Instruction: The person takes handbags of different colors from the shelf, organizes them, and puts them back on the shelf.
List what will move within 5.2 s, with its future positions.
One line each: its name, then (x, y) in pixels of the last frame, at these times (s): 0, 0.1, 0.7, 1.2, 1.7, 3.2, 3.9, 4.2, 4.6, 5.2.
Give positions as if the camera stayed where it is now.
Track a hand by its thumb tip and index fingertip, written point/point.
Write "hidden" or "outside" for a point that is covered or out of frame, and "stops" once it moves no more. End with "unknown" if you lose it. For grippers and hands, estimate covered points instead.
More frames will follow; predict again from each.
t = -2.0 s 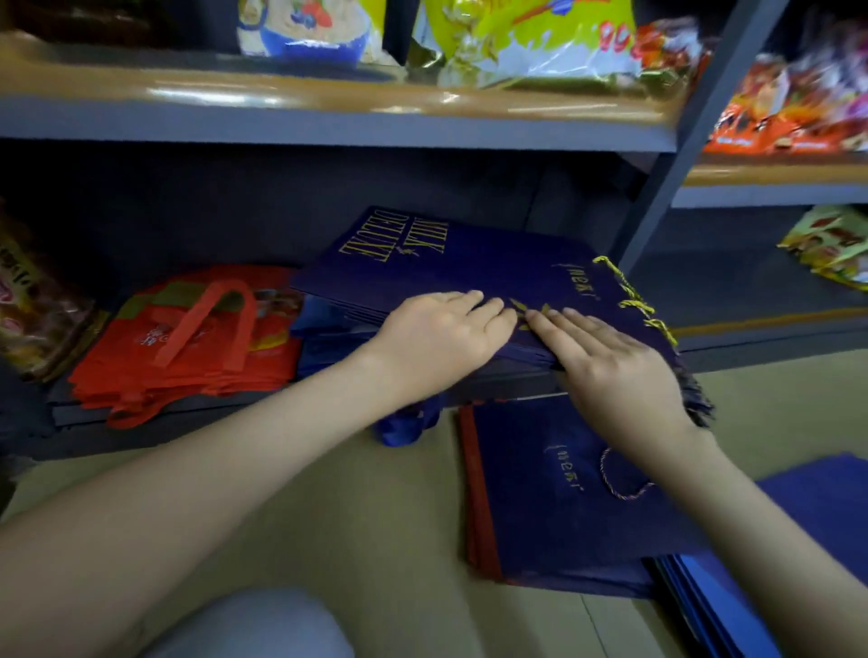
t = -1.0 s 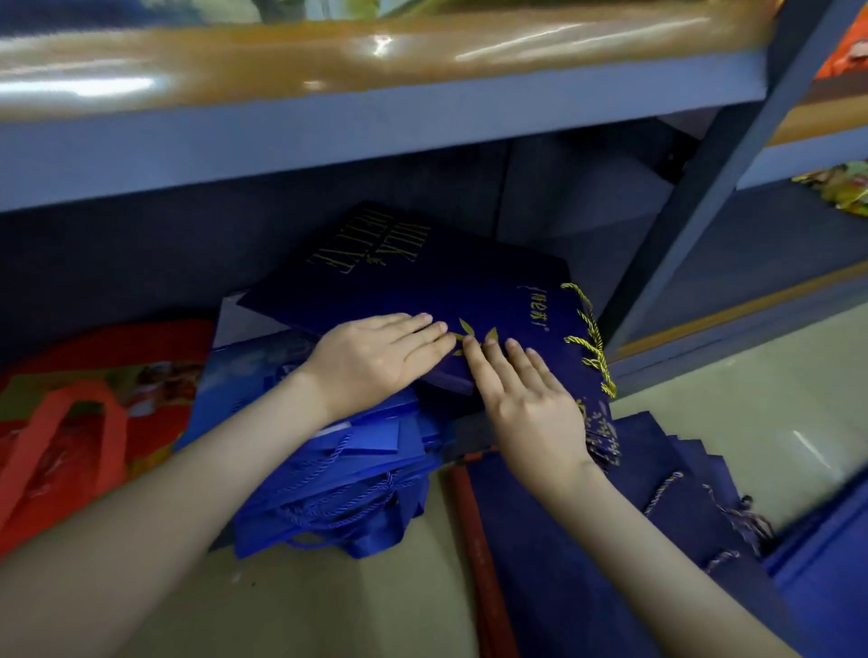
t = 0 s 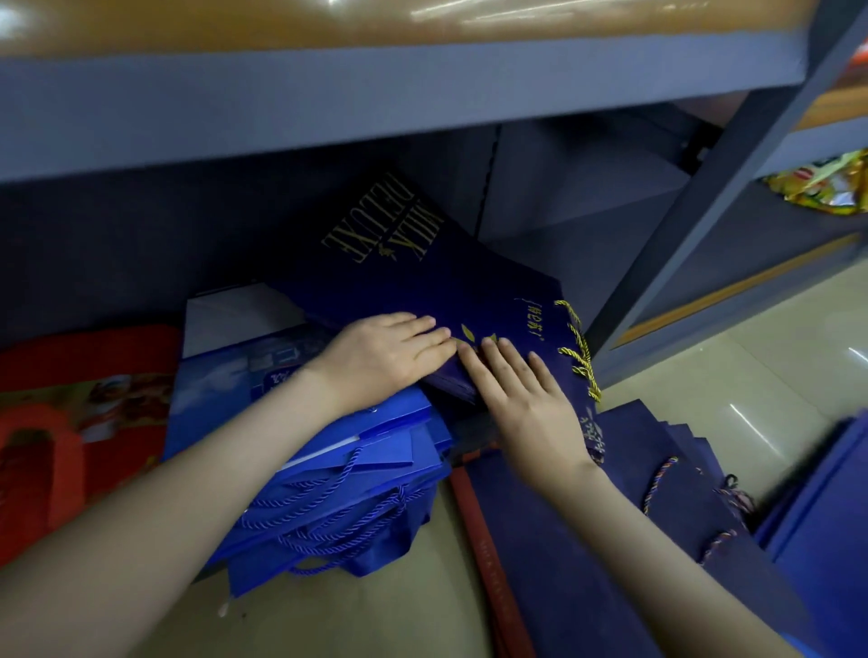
stack of navy Milk Deluxe bags with yellow handles: (441, 292) (438, 296) (562, 412) outside outside (713, 322) (671, 288) stops
stack of navy bags with red trim and striped handles: (597, 556) (597, 556) (597, 556) (597, 556) (597, 556) (597, 556) (597, 556) (602, 574) (593, 591) (609, 598)
left hand: (425, 345)/(449, 340) (431, 350)/(456, 344) (586, 504)/(618, 489) outside outside (644, 391)/(705, 360) (646, 557)/(658, 481) (632, 561)/(608, 461) (594, 543)/(580, 439) (611, 541)/(586, 474)
right hand: (505, 418)/(478, 347) (525, 417)/(493, 345) (740, 577)/(683, 450) outside outside (733, 383)/(779, 396) (663, 492)/(710, 450) (673, 541)/(737, 495) (664, 556)/(724, 488) (629, 542)/(608, 444)

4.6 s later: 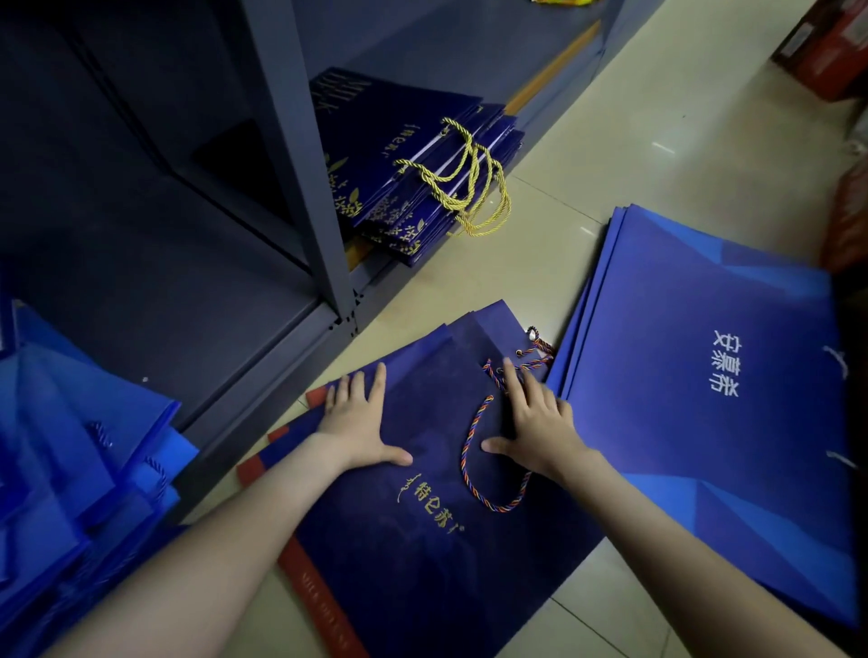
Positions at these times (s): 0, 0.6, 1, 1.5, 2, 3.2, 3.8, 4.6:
stack of navy bags with red trim and striped handles: (431, 499) (436, 508) (411, 490) (558, 468) (635, 403) (644, 381) (612, 453) (813, 174)
left hand: (416, 459)/(378, 359) (413, 461)/(374, 404) (425, 459)/(405, 397) (597, 434)/(585, 469) (556, 413)/(573, 419) (586, 463)/(613, 436) (616, 477)/(613, 462) (758, 234)/(735, 228)
right hand: (479, 438)/(512, 348) (435, 449)/(389, 360) (472, 439)/(487, 360) (684, 463)/(673, 472) (733, 483)/(701, 413) (742, 438)/(715, 428) (682, 580)/(663, 493) (814, 314)/(797, 241)

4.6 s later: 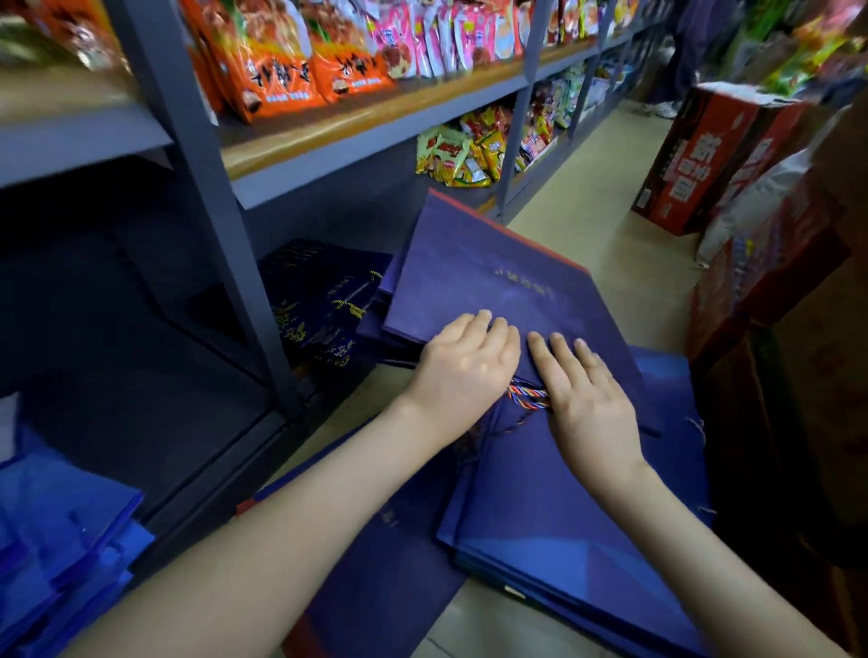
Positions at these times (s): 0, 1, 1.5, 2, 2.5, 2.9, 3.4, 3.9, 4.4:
stack of navy bags with red trim and striped handles: (513, 305) (336, 276) (318, 285) stops
stack of navy bags with red trim and striped handles: (380, 543) (380, 543) (380, 543) (380, 543) (392, 562) (390, 544) (435, 412) (531, 497) (517, 486)
left hand: (500, 336)/(503, 333) (356, 302)/(348, 279) (384, 392)/(373, 339) (356, 519)/(323, 446) (336, 518)/(322, 475) (331, 484)/(349, 429) (367, 421)/(379, 440) (511, 421)/(515, 407) (475, 559)/(492, 494)
right hand: (562, 380)/(541, 338) (393, 329)/(375, 279) (384, 368)/(380, 320) (391, 501)/(397, 458) (368, 493)/(315, 448) (393, 477)/(379, 444) (491, 404)/(471, 391) (571, 446)/(566, 425) (540, 613)/(550, 518)

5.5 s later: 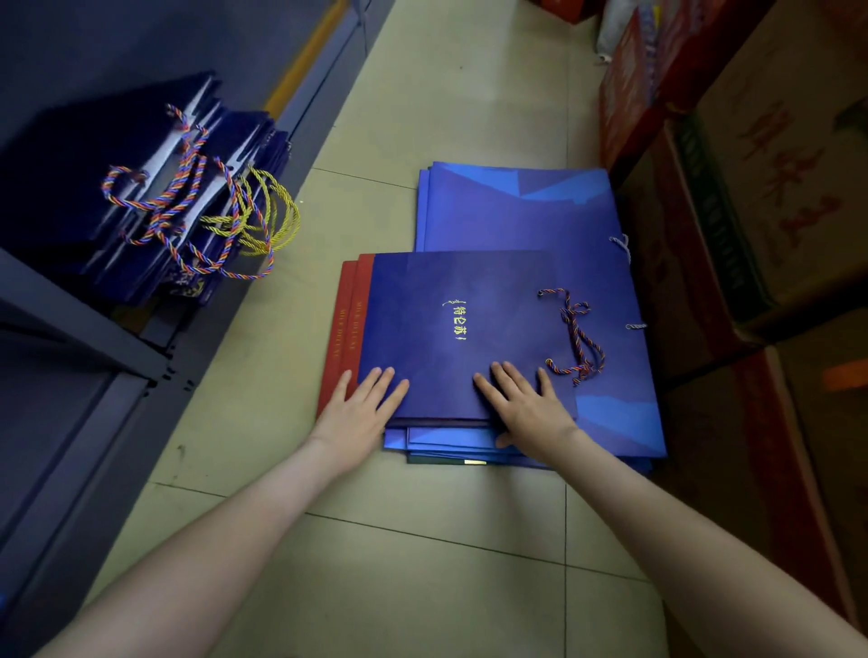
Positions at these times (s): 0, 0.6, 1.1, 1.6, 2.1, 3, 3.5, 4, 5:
stack of navy bags with red trim and striped handles: (448, 336) (453, 302) (353, 84) (212, 10) (126, 104) (66, 116) (67, 55) stops
stack of large blue bags with white characters: (556, 278) (556, 278) (556, 278) (556, 278) (556, 278) (556, 278) (556, 278) (492, 260) (494, 259)
left hand: (378, 421)/(404, 374) (411, 346)/(416, 347) (250, 122)/(287, 126) (104, 23)/(140, 28) (170, 190)/(179, 150) (218, 256)/(175, 156) (435, 424)/(432, 344) (469, 480)/(488, 401) (417, 375)/(380, 320)
right hand: (498, 435)/(480, 365) (559, 387)/(507, 332) (489, 202)/(455, 160) (392, 170)/(352, 96) (239, 189)/(216, 176) (258, 234)/(199, 155) (523, 361)/(585, 318) (513, 417)/(555, 360) (544, 397)/(610, 375)

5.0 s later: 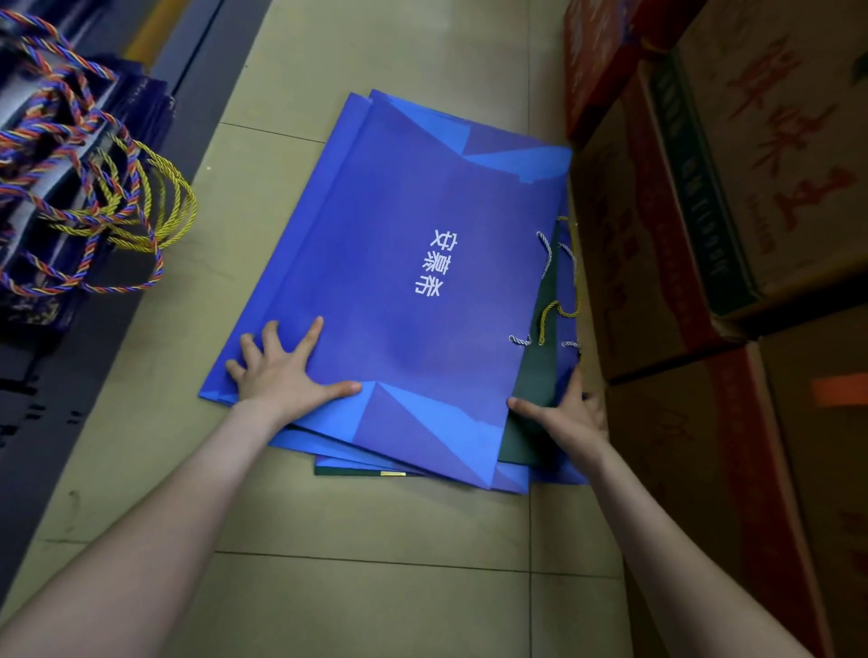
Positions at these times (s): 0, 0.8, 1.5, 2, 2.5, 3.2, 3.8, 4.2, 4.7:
stack of large blue bags with white characters: (427, 278) (397, 281) (438, 285) (421, 283) (428, 251) hidden hidden hidden hidden
left hand: (361, 382)/(315, 316) (294, 357)/(241, 300) (432, 493)/(433, 403) (398, 449)/(425, 421) (376, 502)/(407, 474) unknown
right hand: (506, 396)/(577, 363) (437, 386)/(491, 326) (493, 392)/(542, 358) (464, 390)/(458, 383) (485, 435)/(474, 422) unknown

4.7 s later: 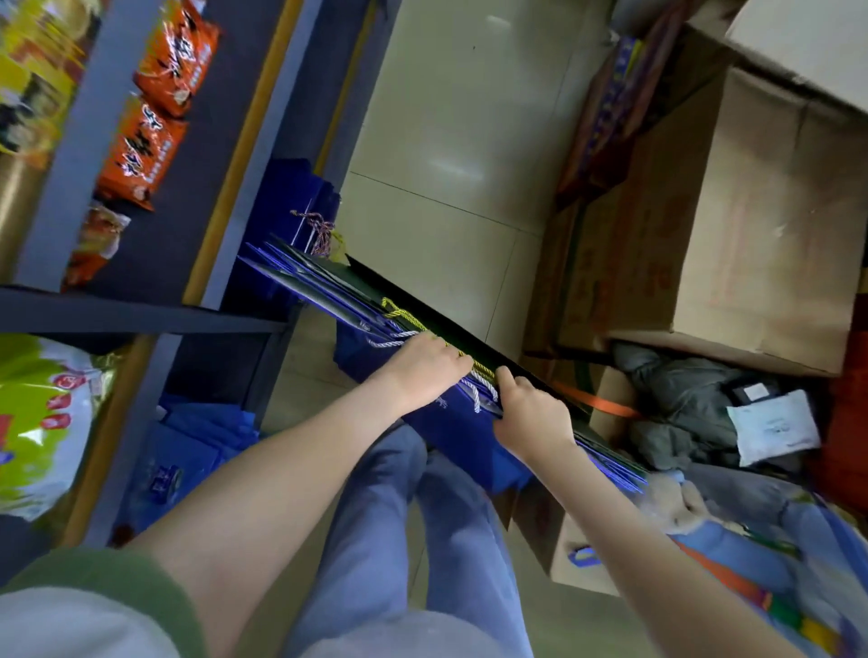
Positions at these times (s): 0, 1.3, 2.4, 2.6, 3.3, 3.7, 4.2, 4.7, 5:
stack of large blue bags with white characters: (434, 366) (435, 360) (480, 280) (445, 303) (416, 352) (436, 347) (411, 346) (412, 334) (411, 322)
left hand: (416, 395)/(434, 383) (451, 381)/(472, 376) (479, 365)/(492, 318) (447, 358)/(482, 317) (438, 347)/(446, 339) (419, 360)/(446, 328) (386, 406)/(409, 385) (382, 414)/(397, 392) (393, 411)/(405, 379)
right hand: (502, 409)/(502, 372) (522, 400)/(506, 375) (506, 360)/(514, 324) (498, 375)/(492, 333) (476, 370)/(464, 345) (487, 347)/(498, 323) (425, 433)/(428, 392) (424, 433)/(413, 403) (437, 412)/(424, 389)

